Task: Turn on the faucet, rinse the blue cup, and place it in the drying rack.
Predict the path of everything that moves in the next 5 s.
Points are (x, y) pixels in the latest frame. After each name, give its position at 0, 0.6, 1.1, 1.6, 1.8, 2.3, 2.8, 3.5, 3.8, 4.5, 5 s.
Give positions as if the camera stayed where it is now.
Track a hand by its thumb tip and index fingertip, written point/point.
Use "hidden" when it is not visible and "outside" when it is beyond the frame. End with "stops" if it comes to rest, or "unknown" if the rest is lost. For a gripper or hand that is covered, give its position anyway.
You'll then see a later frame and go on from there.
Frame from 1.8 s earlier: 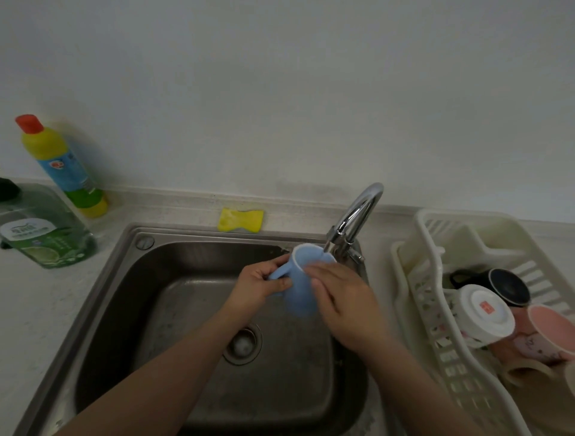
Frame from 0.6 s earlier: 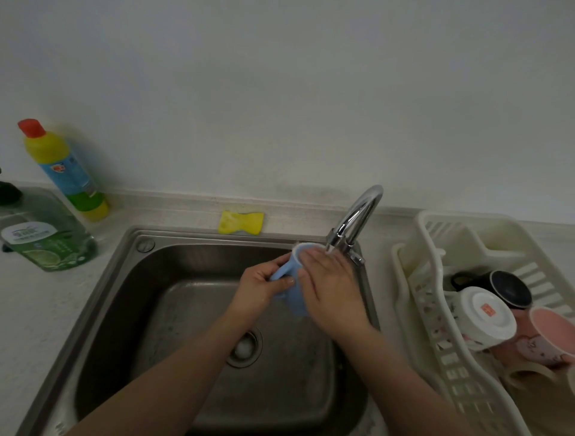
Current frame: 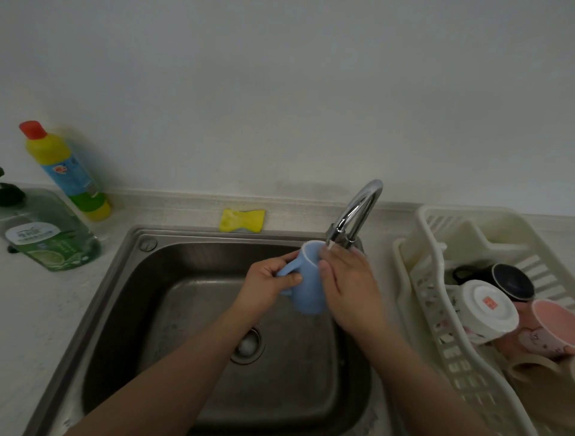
light blue mug: (308, 277) (307, 280) (306, 269) (316, 270) (313, 283) (306, 275) (303, 277) (310, 277) (309, 280) (299, 282) (310, 291)
left hand: (298, 279)/(301, 265) (293, 281)/(297, 275) (301, 269)/(299, 264) (302, 262)/(302, 265) (300, 267)/(301, 274) (291, 268)/(294, 278) (284, 263)/(293, 270) (292, 270)/(298, 281) (293, 274)/(297, 282) (280, 274)/(288, 278) (300, 274)/(306, 281)
right hand: (325, 261)/(322, 253) (329, 274)/(325, 260) (313, 267)/(310, 254) (322, 262)/(343, 235) (322, 270)/(326, 241) (303, 309)/(289, 289) (309, 284)/(314, 249) (298, 313)/(292, 276) (296, 310)/(286, 281) (305, 315)/(312, 274) (309, 290)/(302, 262)

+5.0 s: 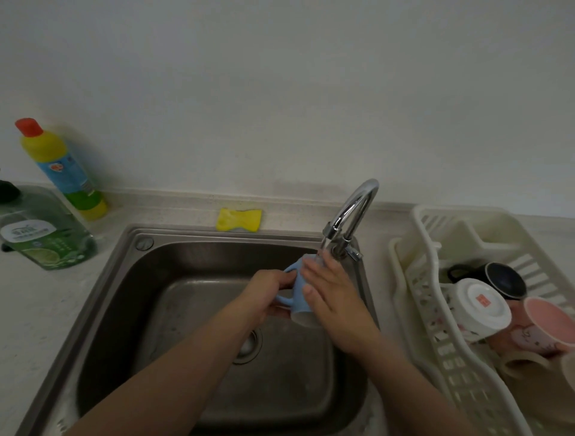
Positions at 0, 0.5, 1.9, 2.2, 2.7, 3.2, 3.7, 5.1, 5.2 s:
light blue mug: (305, 289) (318, 285) (297, 294) (300, 281) (299, 280) (309, 281) (297, 274) (312, 290) (322, 297)
left hand: (296, 273)/(302, 280) (305, 270)/(313, 279) (286, 275)/(295, 282) (282, 270)/(290, 278) (282, 271)/(288, 281) (293, 270)/(300, 281) (277, 265)/(285, 273) (293, 271)/(284, 281) (302, 276)/(294, 285)
right hand: (305, 287)/(298, 261) (314, 290)/(309, 264) (296, 287)/(289, 262) (307, 277)/(312, 247) (304, 290)/(311, 257) (303, 300)/(293, 281) (316, 264)/(318, 245) (304, 303)/(327, 260) (313, 305)/(332, 266)

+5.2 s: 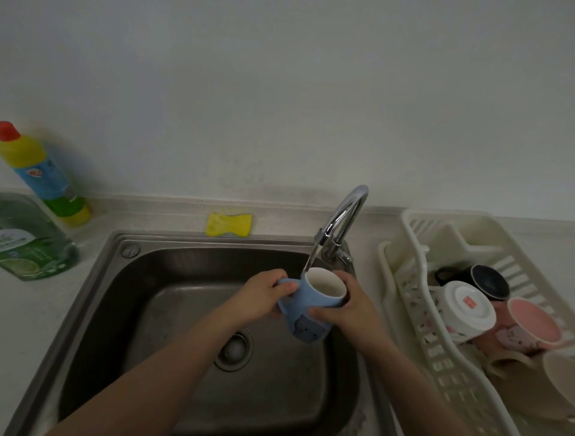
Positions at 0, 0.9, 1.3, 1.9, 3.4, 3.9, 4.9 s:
light blue mug: (314, 303) (308, 324) (289, 290) (295, 346) (294, 357) (289, 303) (299, 321)
left hand: (294, 282)/(286, 291) (286, 301)/(282, 312) (270, 283)/(266, 288) (276, 323)/(271, 338) (281, 329)/(274, 344) (273, 288)/(269, 296) (280, 308)/(279, 315)
right hand: (305, 311)/(324, 272) (298, 302)/(301, 301) (287, 302)/(298, 269) (287, 319)/(295, 334) (291, 328)/(296, 339) (288, 288)/(291, 279) (293, 305)/(295, 299)

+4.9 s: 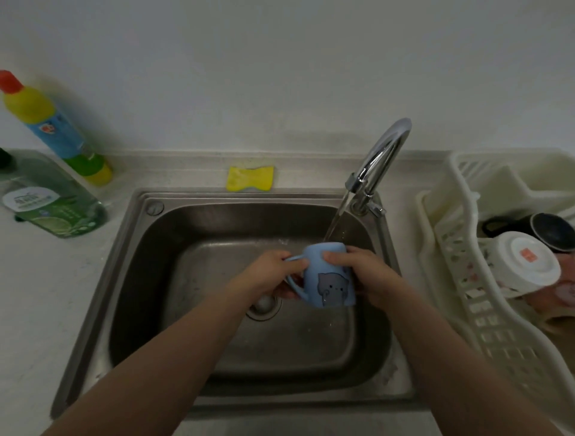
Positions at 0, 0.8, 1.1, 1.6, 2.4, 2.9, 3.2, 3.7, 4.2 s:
light blue mug: (327, 275) (335, 273) (328, 277) (323, 260) (314, 250) (321, 243) (328, 240) (317, 239) (324, 250)
left hand: (307, 262)/(306, 269) (311, 258)/(310, 263) (307, 257)/(305, 267) (310, 245)/(310, 256) (294, 235)/(299, 247) (304, 231)/(307, 244) (312, 228)/(312, 240) (295, 225)/(299, 237) (310, 231)/(314, 243)
right hand: (320, 259)/(322, 253) (325, 253)/(326, 245) (318, 254)/(322, 258) (329, 275)/(321, 248) (320, 230)/(326, 202) (314, 270)/(318, 227) (322, 275)/(310, 241) (321, 252)/(337, 210) (328, 254)/(321, 221)

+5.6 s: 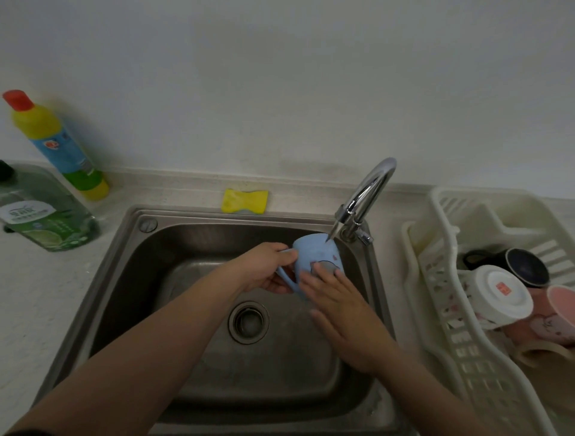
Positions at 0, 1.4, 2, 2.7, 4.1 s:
light blue mug: (316, 262) (329, 266) (315, 273) (308, 282) (318, 297)
left hand: (297, 251)/(299, 262) (305, 249)/(307, 263) (292, 280)/(293, 271) (288, 272)/(283, 281) (298, 275)/(294, 286)
right hand: (311, 309)/(302, 270) (318, 273)/(341, 238) (311, 246)/(315, 249) (357, 247)/(366, 241) (321, 285)/(329, 268)

